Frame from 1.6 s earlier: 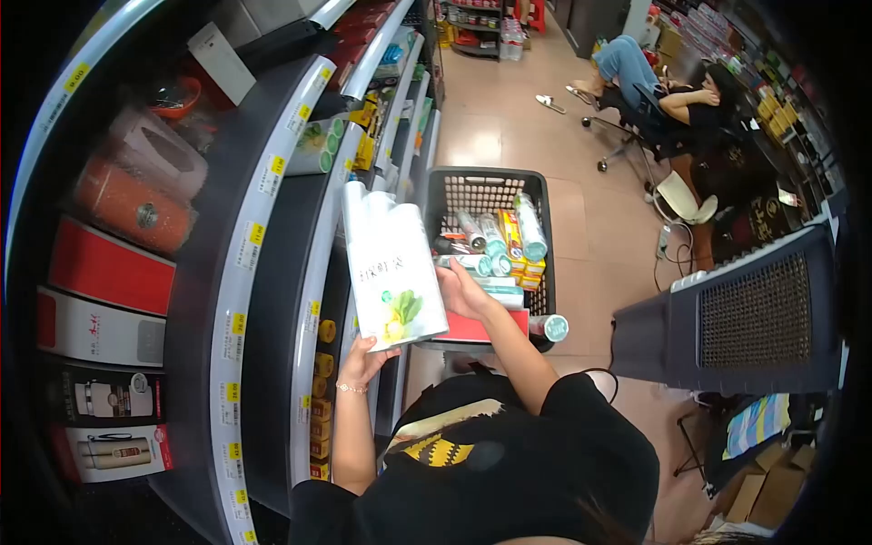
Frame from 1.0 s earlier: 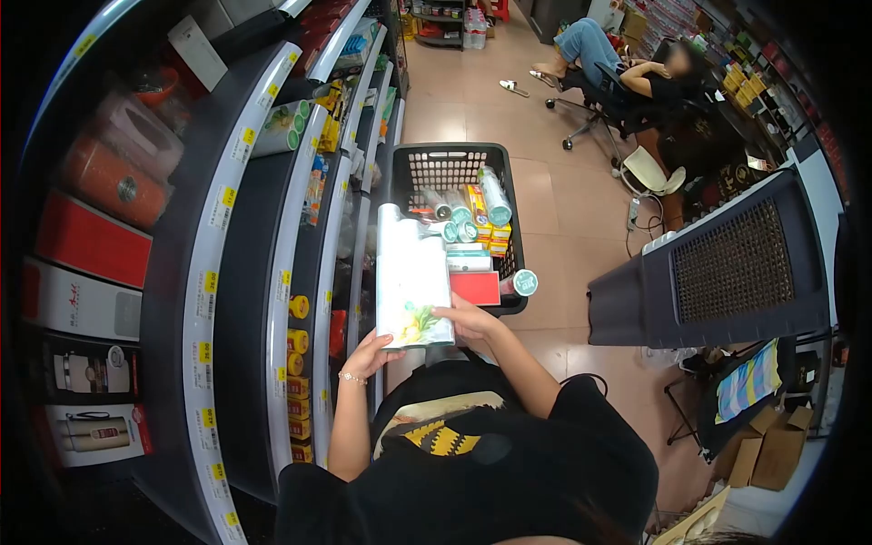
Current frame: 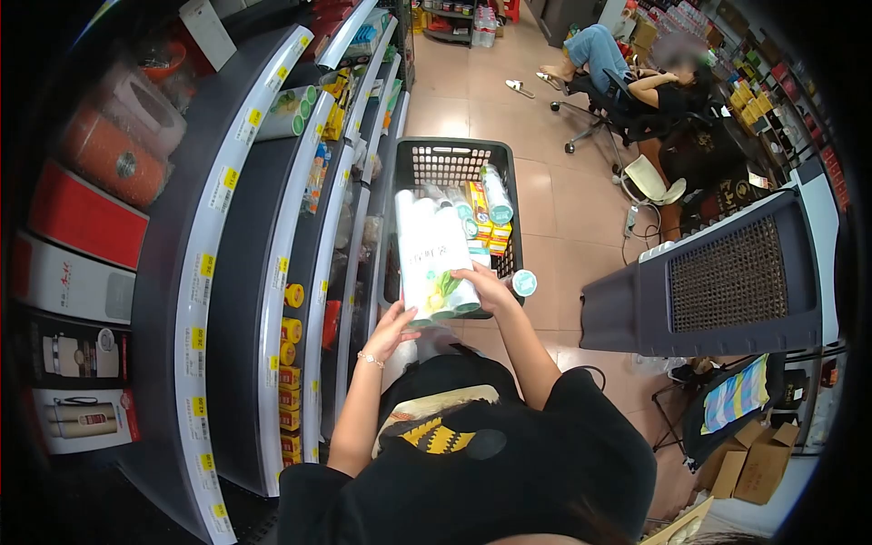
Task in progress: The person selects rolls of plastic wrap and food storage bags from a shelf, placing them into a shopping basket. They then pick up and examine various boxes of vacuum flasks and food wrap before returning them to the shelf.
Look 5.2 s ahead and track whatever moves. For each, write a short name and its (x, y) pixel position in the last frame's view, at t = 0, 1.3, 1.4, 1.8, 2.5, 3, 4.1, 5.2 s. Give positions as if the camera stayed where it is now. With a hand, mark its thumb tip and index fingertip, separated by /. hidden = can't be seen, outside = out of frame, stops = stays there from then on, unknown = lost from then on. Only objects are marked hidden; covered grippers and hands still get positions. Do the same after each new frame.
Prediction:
three-roll pack of food storage bags: (435, 259) (427, 192) (429, 195) (429, 202) (413, 192) (426, 176) stops
three-roll pack of food storage bags: (289, 112) (289, 112) (289, 112) (289, 112) (289, 112) (298, 118) (302, 112) (360, 210)
left hand: (412, 307)/(415, 303) (416, 219)/(421, 194) (415, 225)/(425, 202) (410, 237)/(419, 209) (383, 251)/(383, 236) (313, 262)/(313, 250) (307, 274)/(309, 265) (300, 255)/(340, 246)
right hand: (452, 275)/(447, 263) (454, 210)/(452, 203) (449, 217)/(452, 211) (426, 220)/(426, 221) (396, 213)/(398, 202) (295, 149)/(304, 94) (297, 141)/(293, 111) (437, 201)/(412, 198)

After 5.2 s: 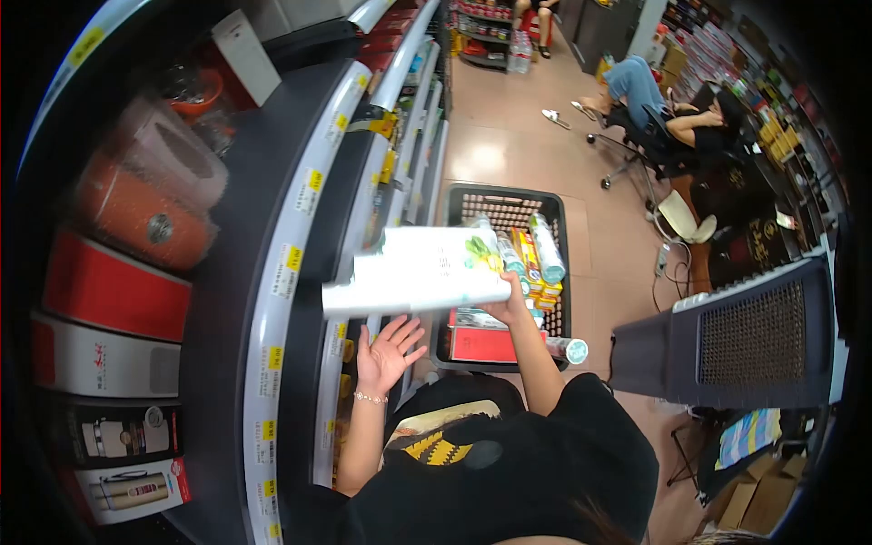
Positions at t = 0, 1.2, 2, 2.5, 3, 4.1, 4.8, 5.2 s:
three-roll pack of food storage bags: (420, 272) (466, 255) (463, 242) stops
white and teal plastic wrap roll: (567, 349) (567, 349) (561, 346) (562, 345) (580, 343) (541, 361) (450, 422) (457, 409)
left hand: (363, 326)/(405, 318) (450, 310)/(438, 275) (469, 312)/(461, 273) (484, 350)/(483, 322) (520, 368)/(506, 347) (502, 412)/(479, 379) (446, 479)/(399, 452) (461, 464)/(419, 419)
right hand: (503, 273)/(475, 265) (477, 330)/(469, 330) (562, 356)/(578, 330) (562, 358)/(577, 328) (578, 354)/(588, 330) (594, 346)/(584, 316) (495, 369)/(478, 373) (491, 359)/(476, 372)

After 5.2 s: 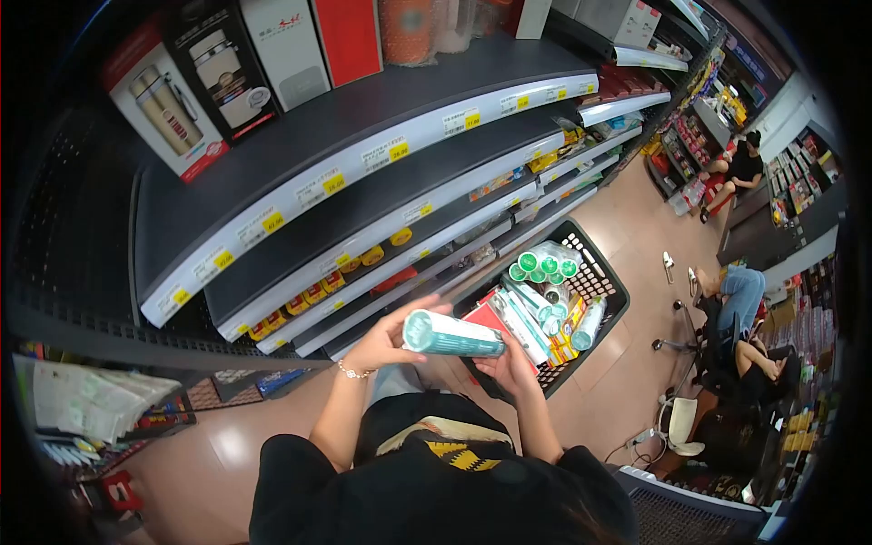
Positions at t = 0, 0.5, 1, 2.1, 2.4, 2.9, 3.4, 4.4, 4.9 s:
white and teal plastic wrap roll: (452, 335) (423, 214) (400, 194) (413, 187) (408, 190) (413, 187) (414, 189) (415, 187) (406, 180)
left hand: (427, 363)/(438, 297) (409, 267)/(427, 239) (397, 216)/(402, 188) (394, 190)/(419, 176) (390, 190)/(414, 176) (399, 195)/(423, 176) (415, 192)/(426, 177) (414, 193)/(427, 165) (466, 277)/(472, 219)
right hand: (505, 332)/(484, 332) (454, 268)/(443, 259) (417, 226)/(425, 199) (430, 281)/(422, 272) (440, 292)/(432, 285) (458, 301)/(453, 299) (464, 311)/(460, 307) (548, 305)/(566, 302) (589, 319)/(583, 308)

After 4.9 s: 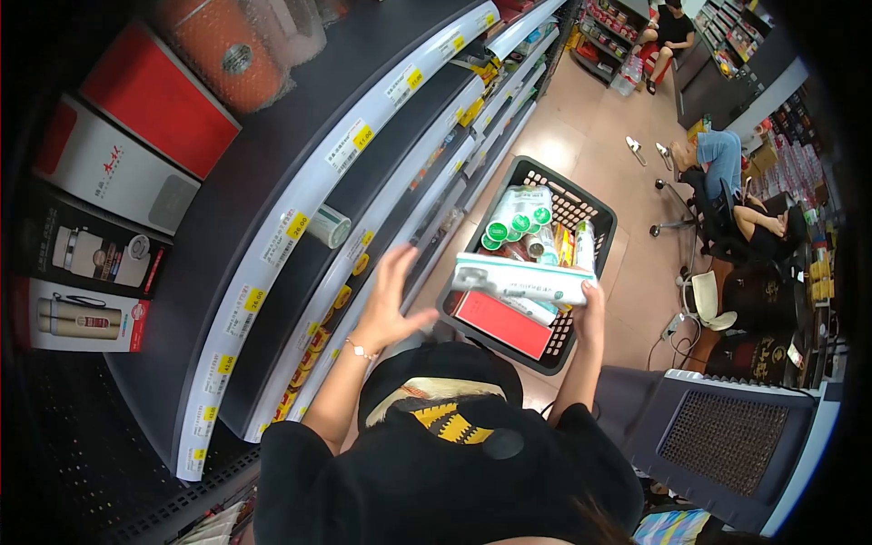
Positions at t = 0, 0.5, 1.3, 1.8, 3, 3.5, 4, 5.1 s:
white and teal plastic wrap roll: (525, 279) (439, 284) (439, 288) (424, 292) (403, 311) (436, 186) (346, 204) (347, 206)
left hand: (436, 309)/(414, 248) (408, 310)/(405, 268) (378, 308)/(386, 271) (355, 302)/(374, 293) (343, 326)/(378, 313) (336, 271)/(322, 248) (342, 240)/(316, 210) (351, 248)/(311, 209)
right hand: (583, 284)/(573, 270) (508, 270)/(486, 276) (505, 283)/(495, 264) (495, 305)/(487, 262) (440, 322)/(432, 275) (473, 216)/(495, 178) (356, 214)/(338, 189) (377, 217)/(365, 194)

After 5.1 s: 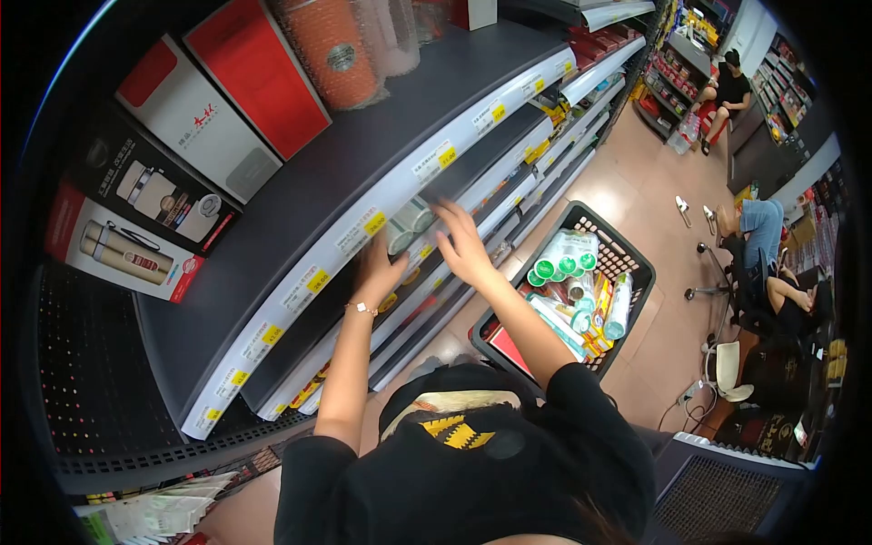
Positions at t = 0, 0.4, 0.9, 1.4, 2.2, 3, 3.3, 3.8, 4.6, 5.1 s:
white roll with teal ends: hidden (555, 313) (555, 313) (555, 313) (593, 307) (538, 343) (517, 335) (524, 262) (441, 195) (433, 194)
left hand: (411, 256)/(381, 212) (412, 246)/(385, 213) (412, 235)/(405, 206) (412, 241)/(394, 202) (403, 249)/(405, 234) (519, 363)/(534, 316) (502, 345)/(510, 301) (437, 269)/(422, 219) (417, 227)/(401, 196) (411, 232)/(396, 204)
right hand: (442, 233)/(436, 209) (534, 326)/(528, 320) (577, 349)/(582, 341) (571, 323)/(596, 316) (606, 317)/(625, 298) (544, 367)/(560, 317) (524, 362)/(529, 309) (545, 319)/(578, 294) (435, 201)/(439, 169) (422, 196)/(420, 176)

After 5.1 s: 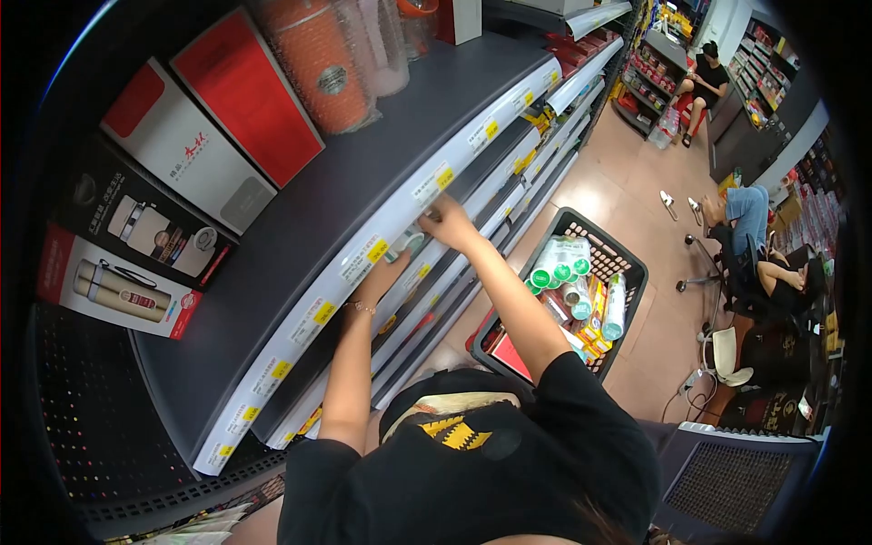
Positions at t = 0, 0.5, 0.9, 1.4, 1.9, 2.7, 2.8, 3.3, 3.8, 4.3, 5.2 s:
white and teal plastic wrap roll: (395, 251) (396, 251) (388, 266) (386, 272) (394, 266) stops
white roll with teal ends: (429, 214) (429, 219) (422, 234) (415, 236) (423, 229) (433, 214) stops
left hand: (409, 254)/(392, 226) (406, 260)/(389, 228) (402, 278)/(377, 244) (388, 278)/(381, 253) (390, 273)/(387, 246) (410, 282)/(386, 248) (406, 280)/(383, 250) (505, 341)/(511, 334) (504, 380)/(514, 351) (521, 391)/(518, 373) (550, 373)/(543, 346)
right hand: (419, 217)/(414, 196) (420, 216)/(417, 201) (420, 243)/(409, 217) (423, 252)/(394, 234) (425, 247)/(405, 231) (466, 269)/(447, 240) (491, 280)/(475, 256) (549, 355)/(544, 347) (584, 381)/(588, 369) (598, 327)/(624, 315) (669, 374)/(655, 345)

